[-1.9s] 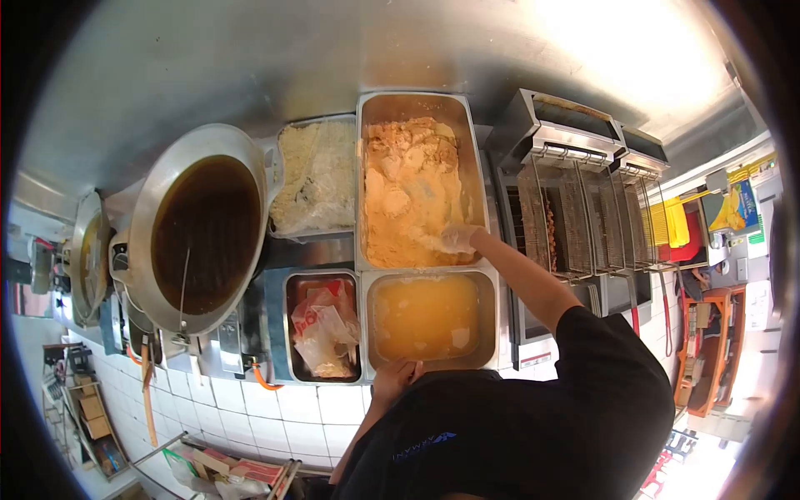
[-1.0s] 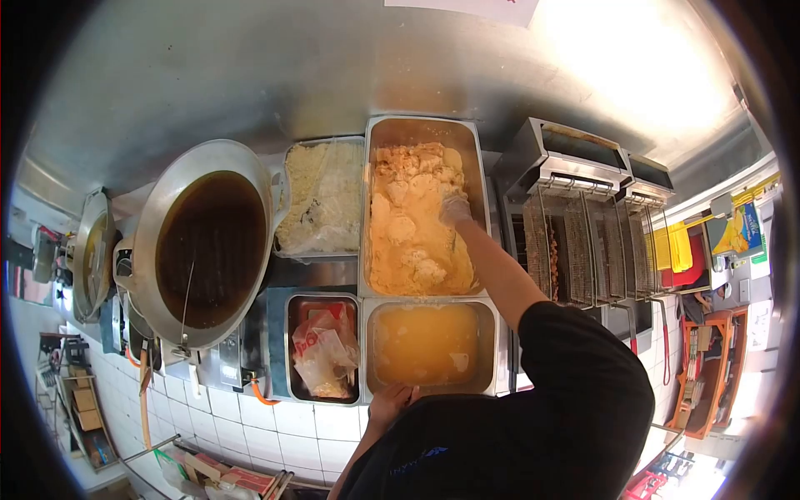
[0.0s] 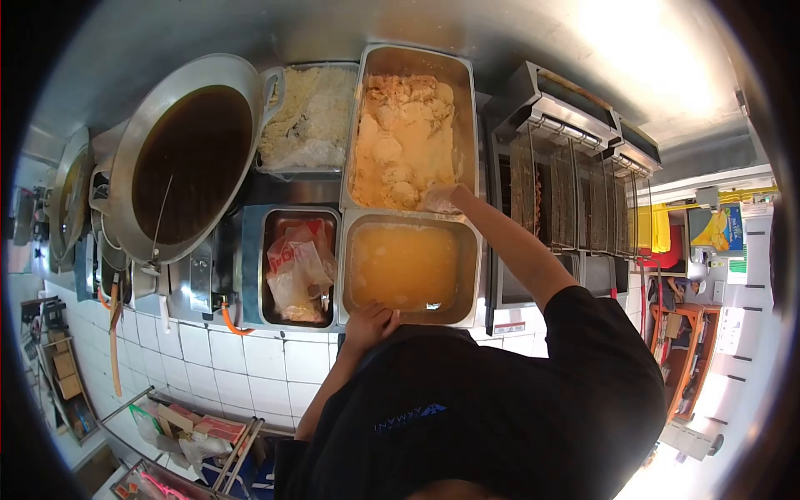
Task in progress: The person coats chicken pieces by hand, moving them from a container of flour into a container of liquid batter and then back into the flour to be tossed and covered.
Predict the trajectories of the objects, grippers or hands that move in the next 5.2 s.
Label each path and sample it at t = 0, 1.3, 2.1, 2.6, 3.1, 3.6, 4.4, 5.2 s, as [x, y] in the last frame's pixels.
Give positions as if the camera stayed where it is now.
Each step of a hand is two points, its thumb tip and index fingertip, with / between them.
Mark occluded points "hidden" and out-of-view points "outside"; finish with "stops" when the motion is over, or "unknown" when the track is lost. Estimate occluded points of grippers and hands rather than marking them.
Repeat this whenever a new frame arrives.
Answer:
flour-coated chicken piece: [404, 194] [424, 173] hidden hidden hidden hidden hidden hidden
left hand: [397, 312]/[387, 319] [348, 279]/[343, 267] [379, 305]/[381, 301] [381, 304]/[380, 301] [381, 306]/[379, 307] stops
right hand: [434, 209]/[436, 206] [438, 197]/[434, 188] [414, 147]/[417, 147] [421, 156]/[424, 148] [415, 169]/[416, 157] [424, 184]/[421, 176] [408, 199]/[414, 192] [407, 191]/[410, 188]

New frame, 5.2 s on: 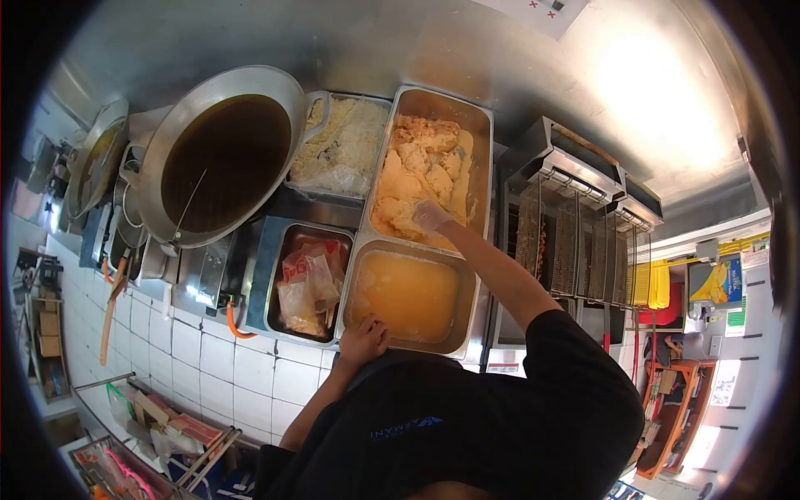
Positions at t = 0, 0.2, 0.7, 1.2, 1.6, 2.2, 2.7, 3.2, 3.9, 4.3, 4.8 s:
right hand: [421, 227]/[424, 225] [416, 242]/[419, 241] [423, 197]/[425, 197] [446, 224]/[446, 210] [426, 241]/[427, 241] [399, 237]/[400, 233] [391, 229]/[393, 225] [392, 223]/[394, 224] [404, 232]/[405, 233] [396, 231]/[396, 231] [445, 167]/[449, 163]

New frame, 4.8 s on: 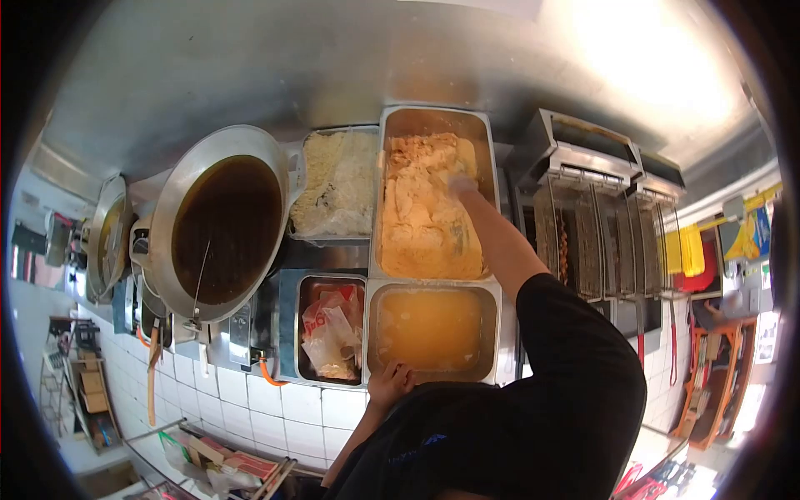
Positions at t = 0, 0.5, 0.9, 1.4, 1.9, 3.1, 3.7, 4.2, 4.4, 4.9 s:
flour-coated chicken piece: hidden hidden hidden [407, 250] [399, 240] [403, 242] [403, 239] [404, 250] [401, 250] [404, 223]
right hand: [450, 183]/[454, 178] [463, 252]/[465, 248] [412, 260]/[419, 259] [401, 250]/[410, 252] [410, 235]/[413, 228] [411, 258]/[401, 244] [408, 244]/[410, 235] [411, 262]/[403, 251] [398, 263]/[392, 257] [403, 232]/[396, 226]

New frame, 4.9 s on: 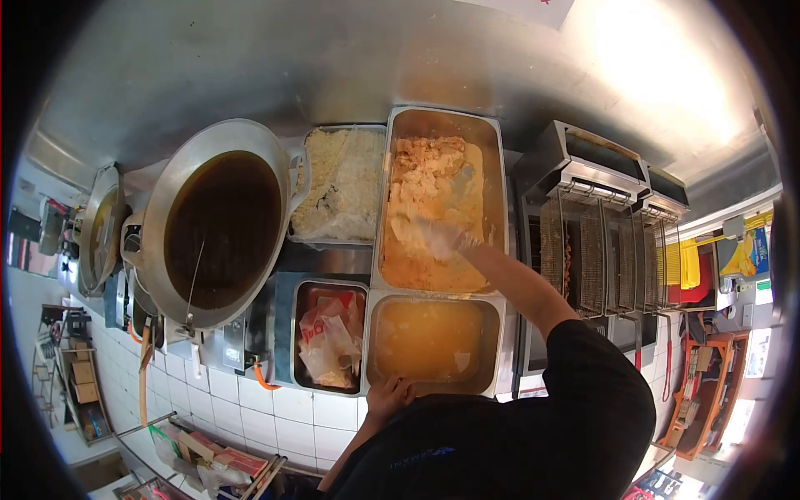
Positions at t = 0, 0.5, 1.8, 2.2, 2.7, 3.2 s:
battered chicken piece: [445, 156] [435, 162] [414, 268] [410, 264] [416, 247] [400, 260]
right hand: [407, 241]/[400, 233] [425, 164]/[427, 153] [442, 268]/[446, 257] [399, 278]/[401, 259] [432, 248]/[428, 239] [404, 274]/[408, 268]

